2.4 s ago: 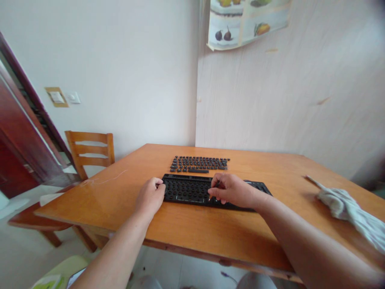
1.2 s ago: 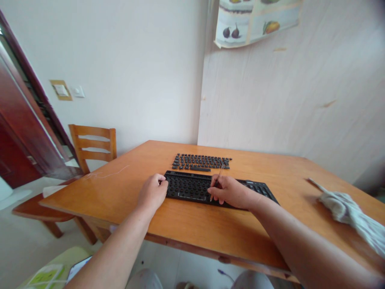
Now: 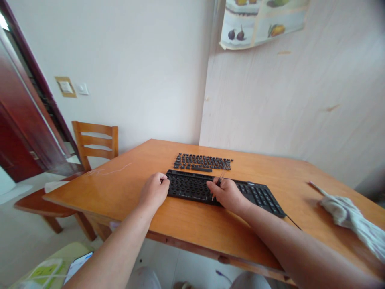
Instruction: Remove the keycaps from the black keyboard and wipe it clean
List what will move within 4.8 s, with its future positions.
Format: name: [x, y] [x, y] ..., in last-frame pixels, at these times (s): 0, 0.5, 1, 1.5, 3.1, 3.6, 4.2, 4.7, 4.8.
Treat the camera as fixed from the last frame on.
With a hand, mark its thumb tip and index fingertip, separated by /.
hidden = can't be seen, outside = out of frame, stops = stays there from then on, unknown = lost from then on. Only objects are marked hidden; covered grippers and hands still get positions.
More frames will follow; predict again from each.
wire keycap puller with black handle: [219, 182] [227, 175] [235, 171] [237, 170] [227, 166] [222, 166] [221, 167] [228, 159] [234, 157]
black keycap: [212, 200] [217, 190] [222, 178] [222, 168] [218, 168] [216, 170] stops
left hand: [166, 181]/[167, 180] [165, 180]/[166, 179] [200, 174]/[200, 172] [225, 168]/[224, 169] [198, 163]/[199, 165] [200, 165]/[201, 167] stops
right hand: [208, 183]/[213, 193] [216, 172]/[219, 182] [226, 165]/[225, 176] [229, 164]/[224, 171] [222, 171]/[222, 171] [219, 173]/[219, 172] [218, 173]/[217, 172] [224, 160]/[222, 166] [229, 156]/[225, 164]

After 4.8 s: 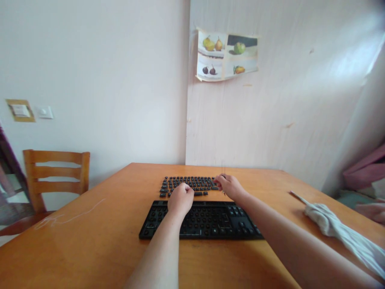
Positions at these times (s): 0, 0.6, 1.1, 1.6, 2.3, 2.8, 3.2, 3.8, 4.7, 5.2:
wire keycap puller with black handle: [223, 177] [235, 191] [229, 204] [222, 213] [219, 216] [220, 214] [221, 214] [223, 209] [222, 213] [222, 217]
right hand: [218, 177]/[215, 185] [227, 194]/[225, 196] [219, 210]/[221, 213] [213, 222]/[216, 224] [210, 226]/[216, 227] [208, 220]/[217, 227] [209, 217]/[216, 225] [210, 211]/[217, 218] [213, 224]/[216, 225] [217, 230]/[218, 229]

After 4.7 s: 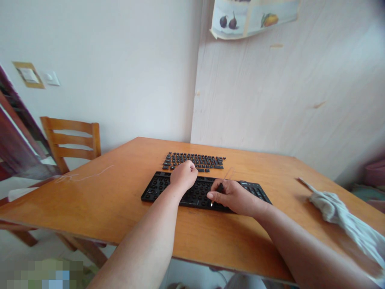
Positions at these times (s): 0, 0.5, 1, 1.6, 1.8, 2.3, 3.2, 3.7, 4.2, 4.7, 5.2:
wire keycap puller with black handle: [220, 188] [219, 192] [222, 188] [222, 186] [220, 184] [221, 188] [217, 193] [220, 189] [231, 176] [232, 174] [228, 175]
black keycap: hidden hidden hidden hidden hidden hidden hidden hidden [215, 187] [216, 178] [213, 177]
left hand: [194, 171]/[194, 172] [193, 171]/[194, 172] [193, 171]/[194, 172] [193, 171]/[194, 172] [193, 171]/[194, 172] [193, 171]/[194, 172] [193, 171]/[194, 172] [194, 171]/[195, 172] [195, 170]/[197, 171] [216, 177]/[217, 175] [215, 178]/[213, 176]
right hand: [209, 196]/[212, 198] [212, 202]/[214, 201] [211, 196]/[214, 198] [213, 194]/[216, 196] [212, 192]/[214, 194] [215, 196]/[212, 196] [211, 202]/[210, 204] [209, 193]/[215, 200] [218, 177]/[223, 185] [221, 172]/[222, 178] [217, 174]/[214, 175]

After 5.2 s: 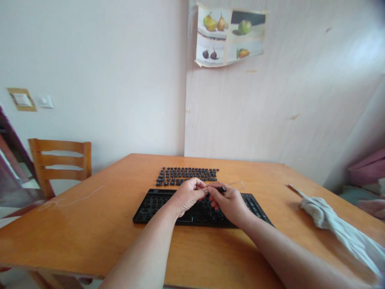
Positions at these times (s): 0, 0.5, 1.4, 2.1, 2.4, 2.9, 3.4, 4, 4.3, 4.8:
wire keycap puller with black handle: [221, 189] [226, 185] [220, 192] [219, 196] [223, 188] [216, 182] [213, 183] [213, 183] [219, 177] [230, 188]
black keycap: [206, 191] [205, 193] [206, 190] [208, 190] [212, 185] [208, 182] stops
left hand: [208, 192]/[206, 190] [205, 192]/[204, 187] [202, 185]/[202, 183] [208, 192]/[206, 188] [196, 178]/[195, 179] [187, 175]/[187, 177] [188, 176]/[188, 178] [189, 176]/[188, 178] [189, 177]/[189, 179] [191, 179]/[191, 182]
right hand: [210, 188]/[207, 190] [217, 182]/[213, 180] [211, 193]/[209, 192] [211, 194]/[208, 190] [216, 188]/[215, 186] [212, 184]/[211, 182] [210, 185]/[209, 183] [209, 185]/[209, 182] [210, 177]/[211, 180] [218, 190]/[223, 196]

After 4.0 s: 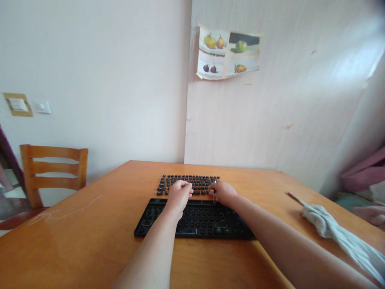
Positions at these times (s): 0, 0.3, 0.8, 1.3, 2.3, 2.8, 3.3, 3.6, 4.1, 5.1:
wire keycap puller with black handle: [215, 191] [222, 185] [235, 197] [229, 211] [228, 214] [225, 217] [224, 211] [231, 201] [235, 197] [237, 194]
black keycap: hidden hidden hidden hidden hidden hidden hidden [220, 219] [220, 202] [215, 200]
left hand: [191, 184]/[191, 187] [192, 185]/[192, 187] [194, 188]/[194, 190] [196, 189]/[195, 191] [196, 190]/[196, 193] [196, 191]/[195, 193] [196, 191]/[196, 194] [197, 192]/[196, 195] [218, 200]/[218, 199] [217, 204]/[214, 195]
right hand: [212, 194]/[210, 190] [213, 186]/[213, 188] [223, 199]/[228, 206] [218, 216]/[221, 221] [222, 225]/[219, 224] [219, 227]/[217, 229] [215, 218]/[222, 228] [221, 206]/[223, 215] [223, 196]/[223, 202] [229, 192]/[222, 193]

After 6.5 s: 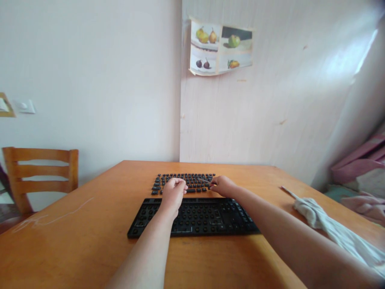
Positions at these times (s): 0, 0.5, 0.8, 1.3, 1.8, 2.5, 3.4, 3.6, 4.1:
wire keycap puller with black handle: [213, 185] [212, 185] [221, 174] [228, 193] [231, 207] [225, 208] [227, 202] [231, 203] [233, 208]
left hand: [186, 182]/[185, 183] [186, 182]/[185, 184] [186, 182]/[186, 184] [191, 186]/[191, 188] [192, 187]/[191, 189] [194, 189]/[194, 192] [197, 191]/[196, 194] stops
right hand: [212, 189]/[212, 190] [211, 189]/[211, 189] [217, 178]/[215, 183] [220, 196]/[220, 205] [225, 221]/[225, 220] [212, 211]/[224, 222] [216, 204]/[221, 211] [222, 211]/[222, 211] [228, 220]/[225, 220]

